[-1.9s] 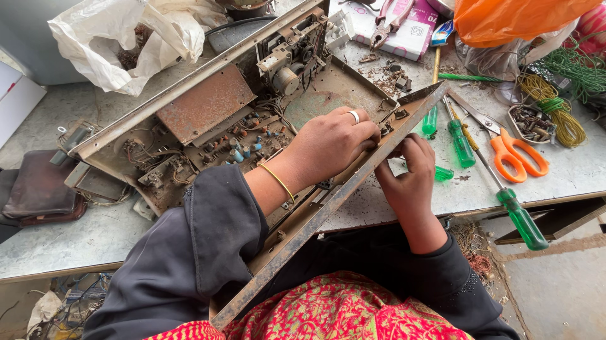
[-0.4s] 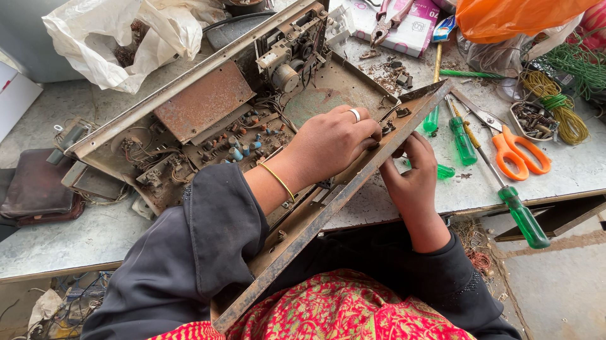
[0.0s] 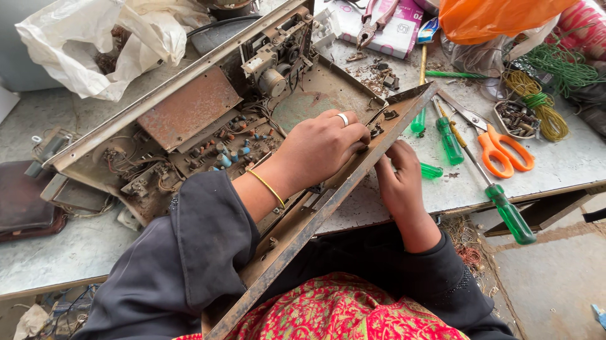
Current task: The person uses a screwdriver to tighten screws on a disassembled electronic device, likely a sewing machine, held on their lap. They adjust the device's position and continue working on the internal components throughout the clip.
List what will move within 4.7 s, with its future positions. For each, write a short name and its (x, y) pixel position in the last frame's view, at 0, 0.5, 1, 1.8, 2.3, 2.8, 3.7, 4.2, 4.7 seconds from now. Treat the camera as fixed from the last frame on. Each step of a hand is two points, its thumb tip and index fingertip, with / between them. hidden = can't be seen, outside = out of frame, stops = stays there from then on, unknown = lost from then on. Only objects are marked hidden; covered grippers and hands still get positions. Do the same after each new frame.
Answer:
short green-handled screwdriver: (425, 170) (425, 170) (425, 170) (425, 170) (425, 170) (425, 170) (405, 164) (411, 186) (403, 190)
left hand: (358, 147)/(360, 141) (357, 147)/(361, 139) (359, 148)/(361, 141) (355, 146)/(359, 139) (342, 132)/(341, 124) (345, 148)/(349, 141) (346, 150)/(348, 143) stops
right hand: (374, 153)/(374, 143) (375, 155)/(377, 142) (375, 154)/(374, 144) (372, 157)/(377, 139) (365, 160)/(377, 140) (367, 162)/(372, 146) (402, 171)/(404, 157) (415, 192)/(413, 178) (398, 196)/(395, 182)

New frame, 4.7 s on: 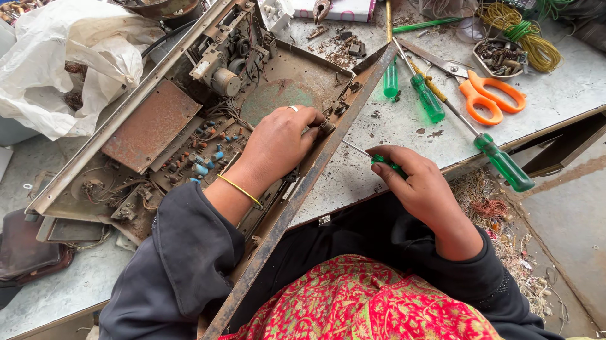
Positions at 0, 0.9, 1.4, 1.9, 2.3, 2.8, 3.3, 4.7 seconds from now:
rusty metal electronics chassis: (232, 155) (238, 156) (237, 156) (236, 157) (246, 154) (244, 146) stops
short green-handled screwdriver: (379, 160) (378, 159) (377, 156) (375, 162) (374, 161) (377, 159) (374, 158) (362, 156)
left hand: (317, 132)/(318, 124) (320, 131)/(319, 123) (318, 130)/(319, 122) (316, 133)/(319, 123) (340, 153)/(331, 106) (326, 143)/(319, 113) stops

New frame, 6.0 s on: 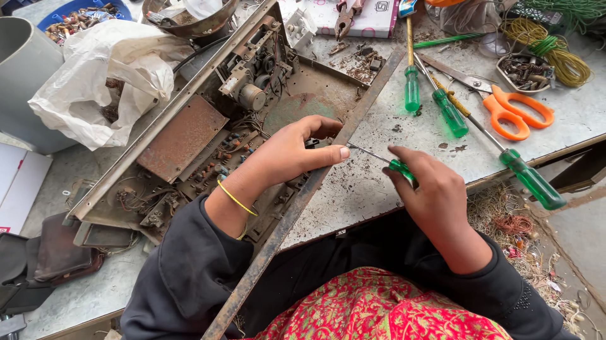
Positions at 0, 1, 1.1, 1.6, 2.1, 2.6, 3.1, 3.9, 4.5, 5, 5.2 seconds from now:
rusty metal electronics chassis: (242, 166) (247, 159) (257, 166) (255, 166) (257, 165) (262, 166) (260, 165) (263, 166) (260, 166) (256, 167) (255, 165)
short green-handled screwdriver: (395, 165) (428, 126) stops
left hand: (344, 156)/(336, 128) (332, 133)/(342, 121) (331, 145)/(340, 130) (342, 143)/(342, 132) (342, 142)/(342, 134) (344, 142)/(341, 135) (342, 139)/(339, 132) (337, 126)/(340, 122) (366, 174)/(343, 109) (345, 161)/(333, 105) (344, 161)/(334, 106)
right hand: (386, 172)/(392, 156) (371, 157)/(372, 143) (369, 155)/(369, 140) (363, 150)/(363, 136) (364, 150)/(365, 139) (363, 151)/(364, 139) (364, 149)/(366, 136) (370, 141)/(371, 130) (368, 143)/(367, 127) (360, 139)/(363, 135) (358, 142)/(362, 137)

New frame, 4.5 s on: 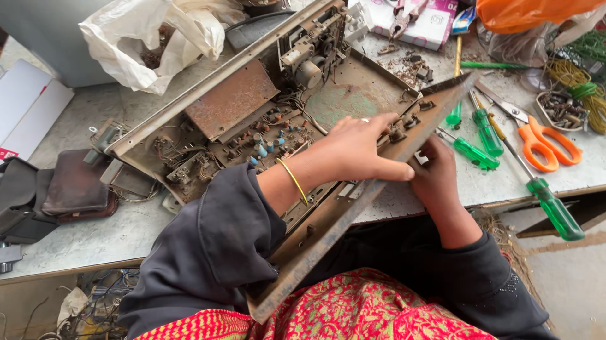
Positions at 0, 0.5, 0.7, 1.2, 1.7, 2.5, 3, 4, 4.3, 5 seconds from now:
left hand: (406, 179)/(391, 112) (388, 162)/(380, 106) (388, 162)/(381, 107) (389, 164)/(385, 104) (391, 163)/(385, 104) (390, 164)/(386, 104) (389, 164)/(386, 104) (390, 163)/(386, 107) stops
right hand: (403, 151)/(405, 135) (398, 145)/(402, 142) (395, 147)/(401, 144) (393, 149)/(401, 146) (395, 146)/(403, 143) (397, 144)/(403, 141) (395, 145)/(401, 142) (394, 145)/(404, 145) (392, 146)/(401, 147) (394, 144)/(401, 139)

